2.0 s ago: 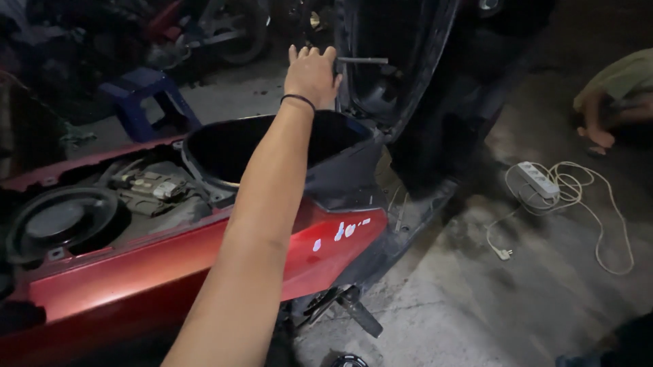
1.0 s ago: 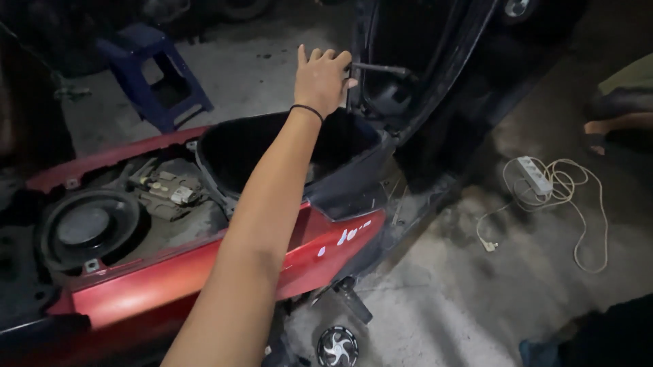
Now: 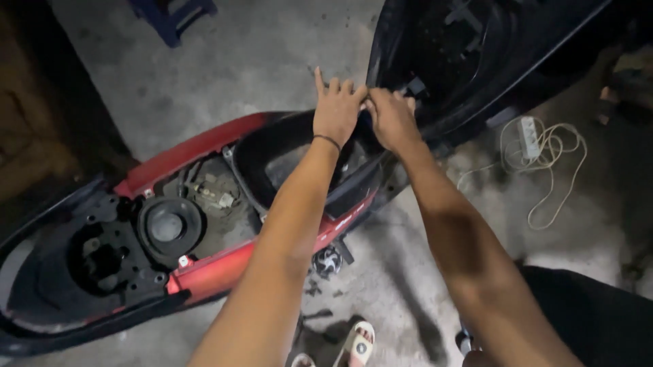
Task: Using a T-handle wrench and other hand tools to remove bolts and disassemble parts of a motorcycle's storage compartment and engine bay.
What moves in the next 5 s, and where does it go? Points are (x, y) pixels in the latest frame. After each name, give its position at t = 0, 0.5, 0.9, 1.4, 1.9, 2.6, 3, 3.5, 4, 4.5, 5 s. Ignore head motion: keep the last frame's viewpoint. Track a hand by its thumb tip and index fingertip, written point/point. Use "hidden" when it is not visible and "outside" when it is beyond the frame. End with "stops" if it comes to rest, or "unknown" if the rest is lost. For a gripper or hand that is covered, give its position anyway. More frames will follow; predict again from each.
metal T-handle wrench: (365, 97) (366, 101) (363, 100) (360, 98) (360, 104) (358, 93) (350, 118) (345, 116) (346, 116) (350, 116) (353, 115)
left hand: (361, 102)/(359, 97) (362, 102)/(358, 97) (360, 102)/(355, 99) (355, 109)/(352, 100) (354, 108)/(345, 113) (355, 98)/(349, 95) (355, 116)/(358, 109) (347, 120)/(343, 116) (351, 119)/(348, 111) (353, 114)/(350, 108) (354, 123)/(350, 127)
right hand: (367, 100)/(367, 97) (370, 99)/(371, 104) (368, 99)/(368, 103) (361, 99)/(366, 111) (355, 103)/(365, 106) (366, 121)/(381, 95) (348, 127)/(351, 123) (341, 126)/(347, 122) (344, 127)/(349, 126) (349, 121)/(353, 119) (350, 126)/(352, 126)

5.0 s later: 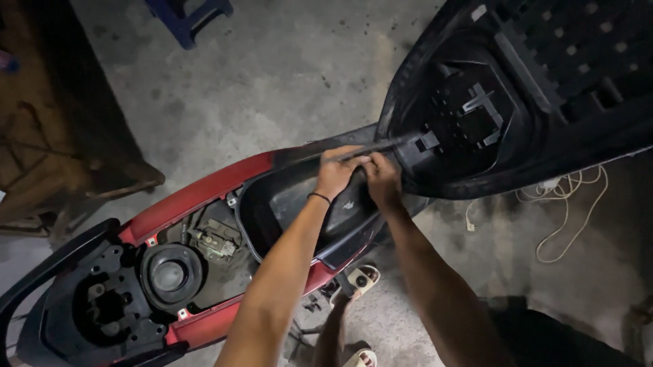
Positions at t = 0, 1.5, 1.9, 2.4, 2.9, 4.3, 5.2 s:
metal T-handle wrench: (367, 150) (373, 149) (365, 150) (369, 147) (366, 148) (365, 165) (363, 152)
left hand: (368, 158)/(363, 161) (377, 156)/(379, 148) (373, 156)/(369, 147) (373, 155)/(369, 146) (370, 157)/(366, 146) (364, 156)/(366, 150) (361, 165)/(366, 160)
right hand: (364, 161)/(366, 160) (365, 157)/(371, 159) (368, 155)/(369, 165) (365, 157)/(370, 160) (363, 150)/(371, 156) (360, 153)/(385, 127) (359, 160)/(364, 146)

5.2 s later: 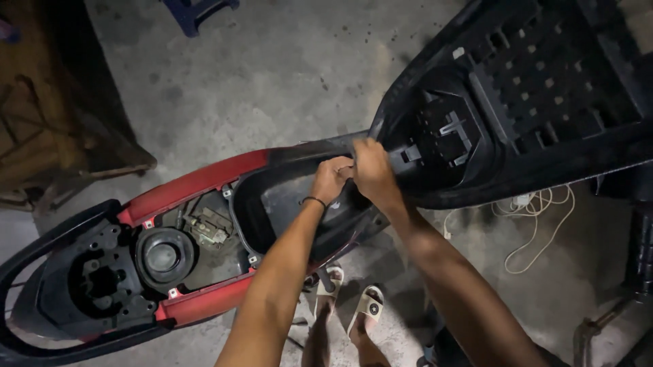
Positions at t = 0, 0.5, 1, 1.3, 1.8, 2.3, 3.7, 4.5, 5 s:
left hand: (351, 171)/(355, 167) (355, 165)/(354, 161) (360, 163)/(357, 157) (362, 169)/(364, 161) (359, 168)/(359, 161) (360, 159)/(357, 159) (349, 167)/(347, 173) (356, 166)/(355, 167) (362, 168)/(358, 164)
right hand: (349, 168)/(355, 155) (349, 158)/(351, 142) (356, 161)/(368, 141) (359, 160)/(363, 145) (359, 165)/(359, 157) (353, 163)/(358, 153) (377, 156)/(374, 151) (351, 154)/(351, 148) (403, 181)/(406, 168)

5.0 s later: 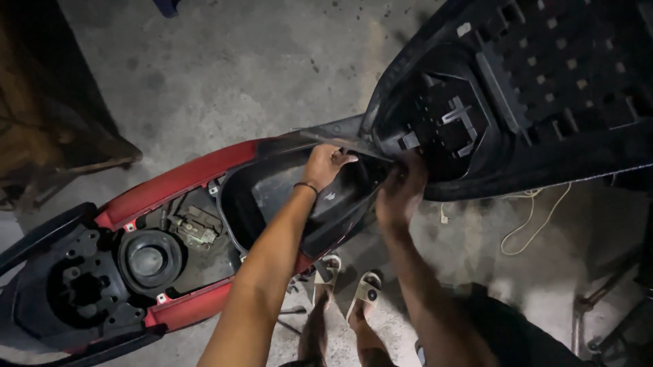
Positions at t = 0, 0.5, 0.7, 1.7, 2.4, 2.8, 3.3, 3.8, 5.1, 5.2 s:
metal T-handle wrench: (349, 146) (346, 151) (343, 150) (350, 141) (353, 141) (355, 139) (376, 141) (378, 149) (386, 175) (387, 176)
left hand: (354, 157)/(350, 153) (340, 156)/(344, 156) (336, 157)/(337, 153) (347, 154)/(344, 146) (329, 185)/(330, 162) (324, 189)/(322, 186) (312, 163)/(317, 164) (324, 155)/(322, 158) (335, 184)/(335, 184) (339, 182)/(336, 183)
right hand: (398, 172)/(400, 157) (340, 160)/(352, 150) (338, 157)/(346, 152) (342, 148)/(350, 144) (344, 147)/(342, 149) (337, 144)/(337, 148) (365, 149)/(365, 146) (379, 160)/(376, 154) (368, 179)/(371, 178) (370, 181)/(372, 180)

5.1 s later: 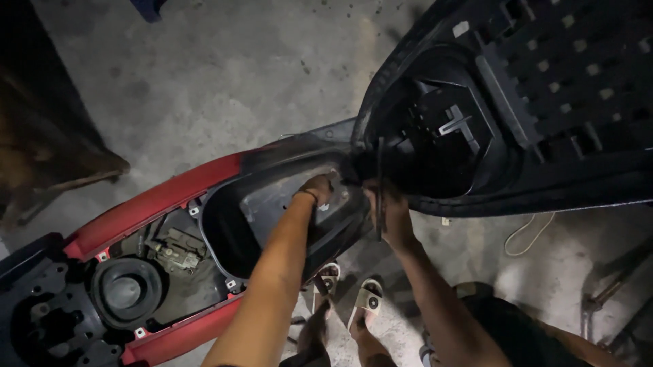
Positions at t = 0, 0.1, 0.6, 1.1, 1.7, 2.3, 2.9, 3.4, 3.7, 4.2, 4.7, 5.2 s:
metal T-handle wrench: (380, 188) (381, 188) (382, 189) (374, 196) (363, 182) (365, 195) (368, 203) (362, 192) (360, 191) (354, 169) stops
left hand: (328, 195)/(329, 194) (332, 193)/(330, 193) (319, 208)/(318, 206) (317, 207)/(319, 203) (320, 171)/(326, 182) (334, 204)/(332, 208) (336, 216)/(334, 213) (313, 219)/(315, 220) (307, 197)/(307, 195) (337, 205)/(334, 205) (343, 191)/(342, 195) (334, 192)/(332, 198)
right hand: (361, 192)/(364, 191) (364, 194)/(365, 193) (365, 197)/(366, 195) (366, 199)/(366, 198) (361, 186)/(367, 187) (368, 185)/(368, 185) (375, 194)/(374, 192) (366, 193)/(371, 190) (364, 193)/(370, 191) (351, 177)/(359, 177) (353, 173)/(363, 172) (346, 171)/(358, 168)

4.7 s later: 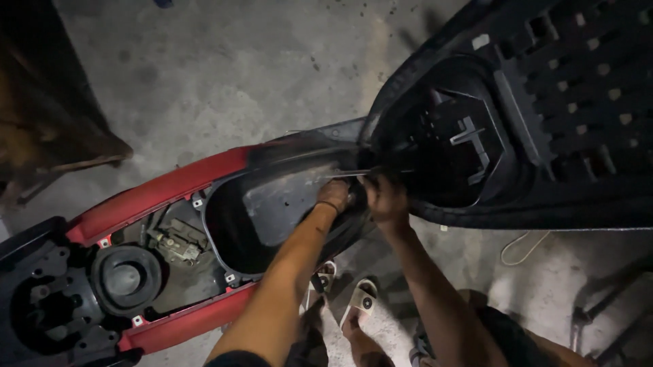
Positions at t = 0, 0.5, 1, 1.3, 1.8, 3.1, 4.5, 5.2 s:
metal T-handle wrench: (365, 173) (365, 173) (365, 174) (365, 168) (371, 161) (372, 177) (368, 195) (366, 169)
left hand: (347, 191)/(346, 195) (337, 192)/(335, 197) (344, 189)/(340, 192) (346, 193)/(343, 194) (334, 195)/(331, 197) (338, 195)/(337, 194) (365, 156)/(359, 151) (353, 149)/(349, 149)
right hand: (360, 175)/(369, 174) (353, 172)/(365, 170) (349, 170)/(358, 172) (354, 172)/(363, 175) (366, 167)/(370, 175) (358, 176)/(370, 182) (377, 186)/(374, 188) (366, 183)/(376, 188)

